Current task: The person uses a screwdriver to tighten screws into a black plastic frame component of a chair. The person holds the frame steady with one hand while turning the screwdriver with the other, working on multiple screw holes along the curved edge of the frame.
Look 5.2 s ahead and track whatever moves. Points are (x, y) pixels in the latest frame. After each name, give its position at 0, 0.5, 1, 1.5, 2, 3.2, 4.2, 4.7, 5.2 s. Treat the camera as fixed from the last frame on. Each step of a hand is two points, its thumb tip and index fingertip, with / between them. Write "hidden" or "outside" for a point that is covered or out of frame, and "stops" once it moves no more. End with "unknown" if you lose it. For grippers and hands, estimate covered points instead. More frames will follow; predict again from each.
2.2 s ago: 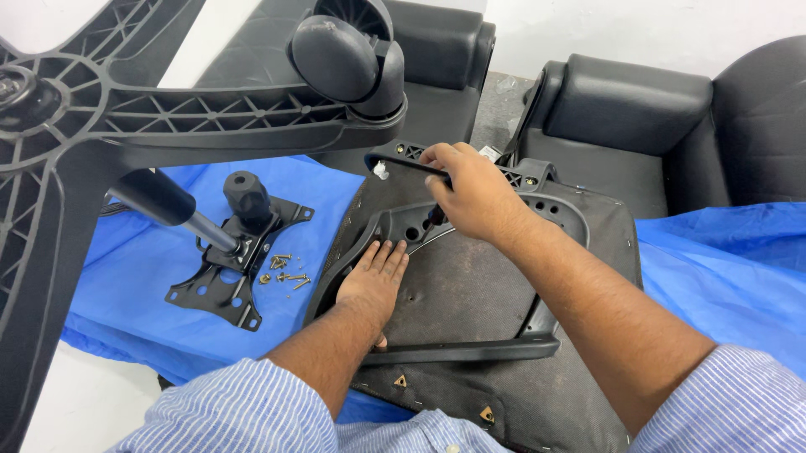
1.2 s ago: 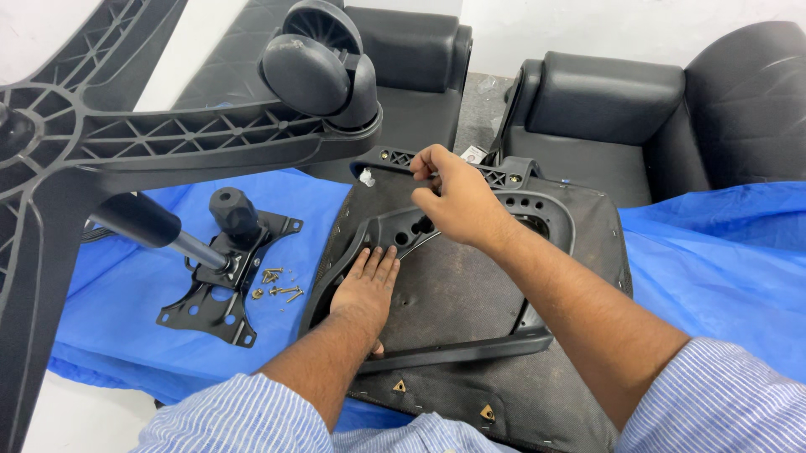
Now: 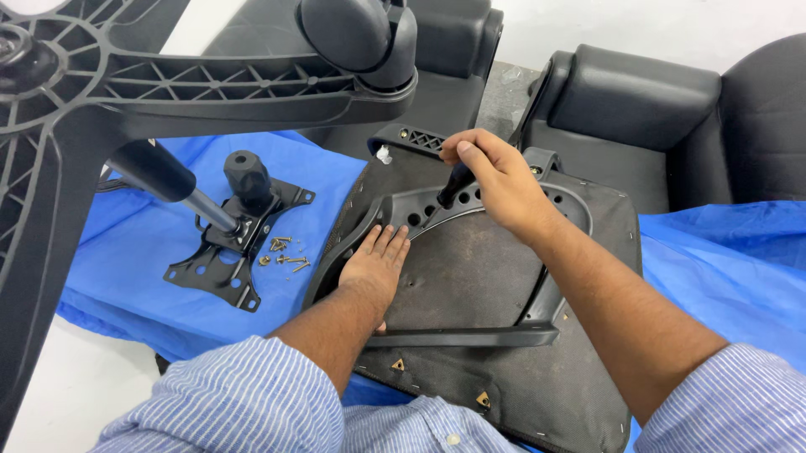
black-handled screwdriver: (452, 190) (451, 188) (454, 190) (450, 188) (456, 190) (447, 194) (436, 204) (434, 205) (428, 206)
black plastic armrest frame with holes: (447, 264) (447, 264) (448, 263) (448, 264) (450, 265) (448, 265) (443, 269) (437, 268) (430, 267)
right hand: (461, 146)/(444, 151) (471, 144)/(457, 155) (477, 149)/(446, 154) (464, 140)/(453, 158) (477, 141)/(465, 151) (462, 167)/(440, 173) (436, 183)/(443, 185) (431, 198)/(415, 174) (425, 200)/(432, 194)

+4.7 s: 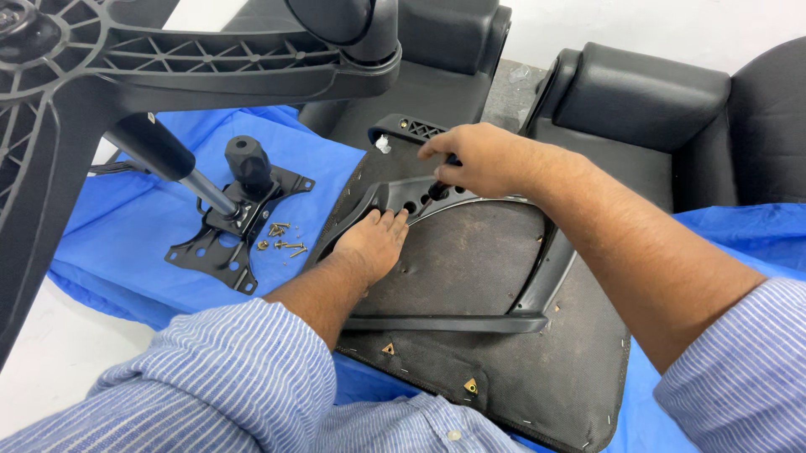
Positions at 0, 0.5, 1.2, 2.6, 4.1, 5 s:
black-handled screwdriver: (440, 186) (433, 187) (414, 184) (430, 184) (397, 202) (384, 216)
black plastic armrest frame with holes: (441, 253) (434, 251) (421, 250) (425, 256) (401, 271) (393, 279)
left hand: (357, 290)/(404, 223) (360, 292)/(399, 224) (377, 289)/(386, 230) (393, 297)/(397, 266) (327, 245)/(309, 237) (335, 287)/(352, 243)
right hand: (436, 178)/(421, 155) (431, 182)/(437, 176) (400, 169)/(409, 161) (430, 163)/(426, 147) (394, 178)/(386, 162) (384, 203)/(394, 191)

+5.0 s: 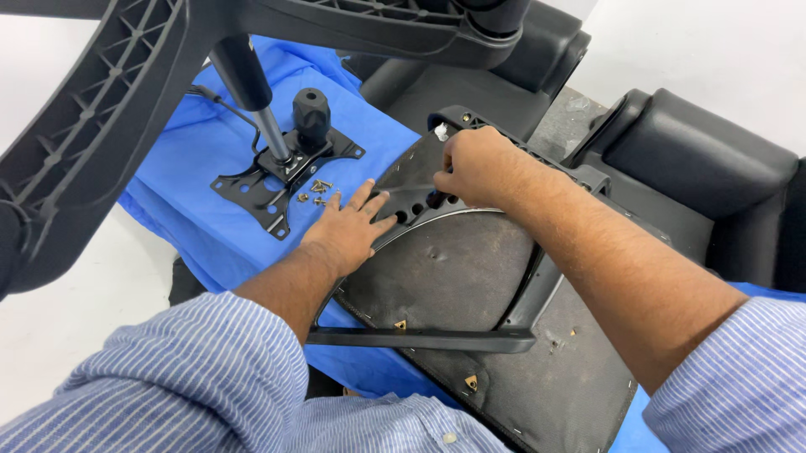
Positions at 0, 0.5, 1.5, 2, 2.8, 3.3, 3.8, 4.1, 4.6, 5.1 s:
right hand: (443, 182)/(454, 174) (433, 176)/(435, 166) (432, 177)/(448, 174) (430, 183)/(432, 173) (432, 174)/(441, 164) (430, 162)/(435, 143) (466, 132)/(461, 143) (465, 140)/(439, 137) (458, 127)/(447, 146) (457, 136)/(443, 145)

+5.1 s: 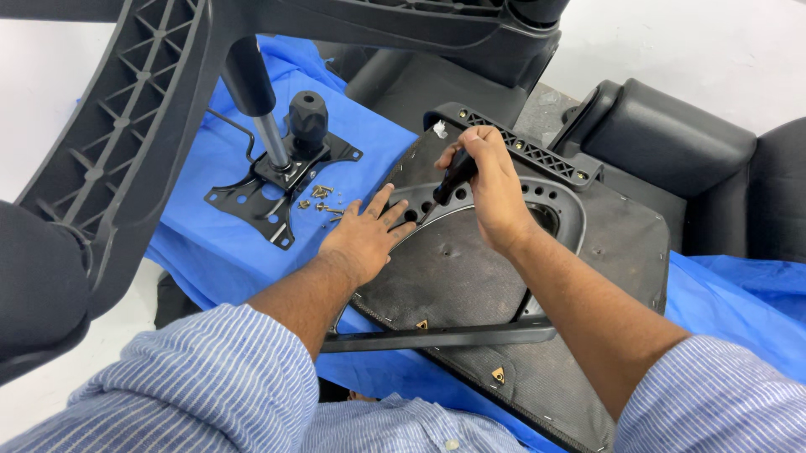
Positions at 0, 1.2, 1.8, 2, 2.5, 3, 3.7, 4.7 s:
left hand: (387, 259)/(413, 223) (383, 260)/(405, 219) (380, 279)/(405, 222) (370, 285)/(402, 223) (375, 295)/(403, 222) (381, 298)/(402, 223) (381, 299)/(401, 223) unknown
right hand: (473, 135)/(459, 144) (483, 137)/(462, 147) (493, 141)/(479, 156) (481, 140)/(462, 155) (482, 138)/(464, 153) (477, 139)/(452, 153) (465, 139)/(453, 151) (452, 137)/(435, 156)

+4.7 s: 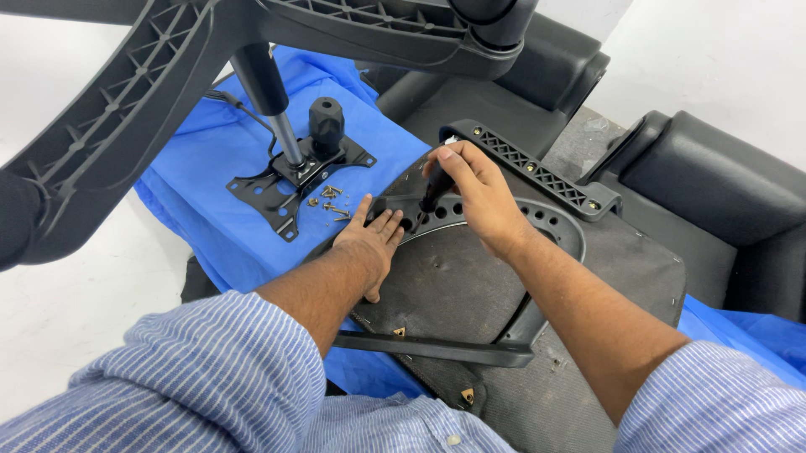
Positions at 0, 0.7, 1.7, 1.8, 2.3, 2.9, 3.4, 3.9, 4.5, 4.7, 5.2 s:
right hand: (445, 151)/(430, 168) (468, 153)/(447, 156) (455, 150)/(438, 163) (459, 152)/(437, 154) (467, 142)/(451, 145) (460, 149)/(449, 161) (467, 135)/(438, 150) (451, 160)/(451, 147) (467, 147)/(446, 155) (476, 141)/(444, 153) (474, 145)/(440, 160)

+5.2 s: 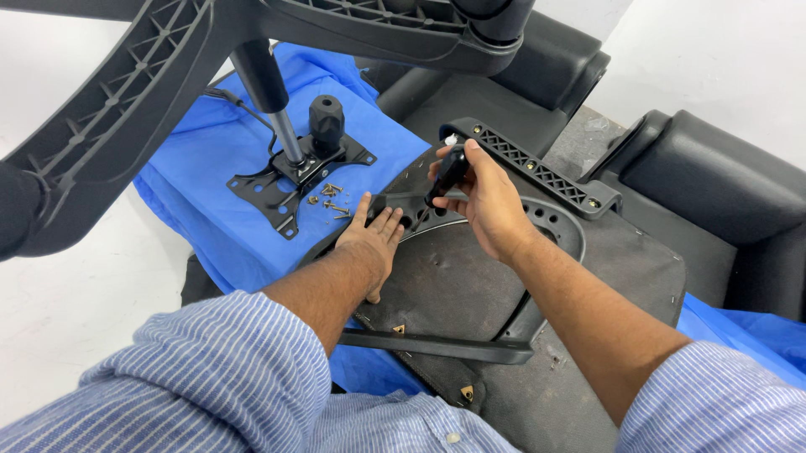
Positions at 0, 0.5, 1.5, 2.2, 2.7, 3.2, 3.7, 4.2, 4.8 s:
black-handled screwdriver: (440, 189) (442, 192) (444, 191) (449, 192) (448, 192) (456, 193) (459, 192) (465, 247) (438, 277)
right hand: (475, 142)/(441, 158) (473, 148)/(445, 163) (483, 143)/(453, 162) (482, 146)/(464, 160) (482, 150)/(464, 157) (476, 161)/(486, 148) (472, 163)/(490, 146) (480, 224)/(498, 219) (440, 240)/(432, 248)

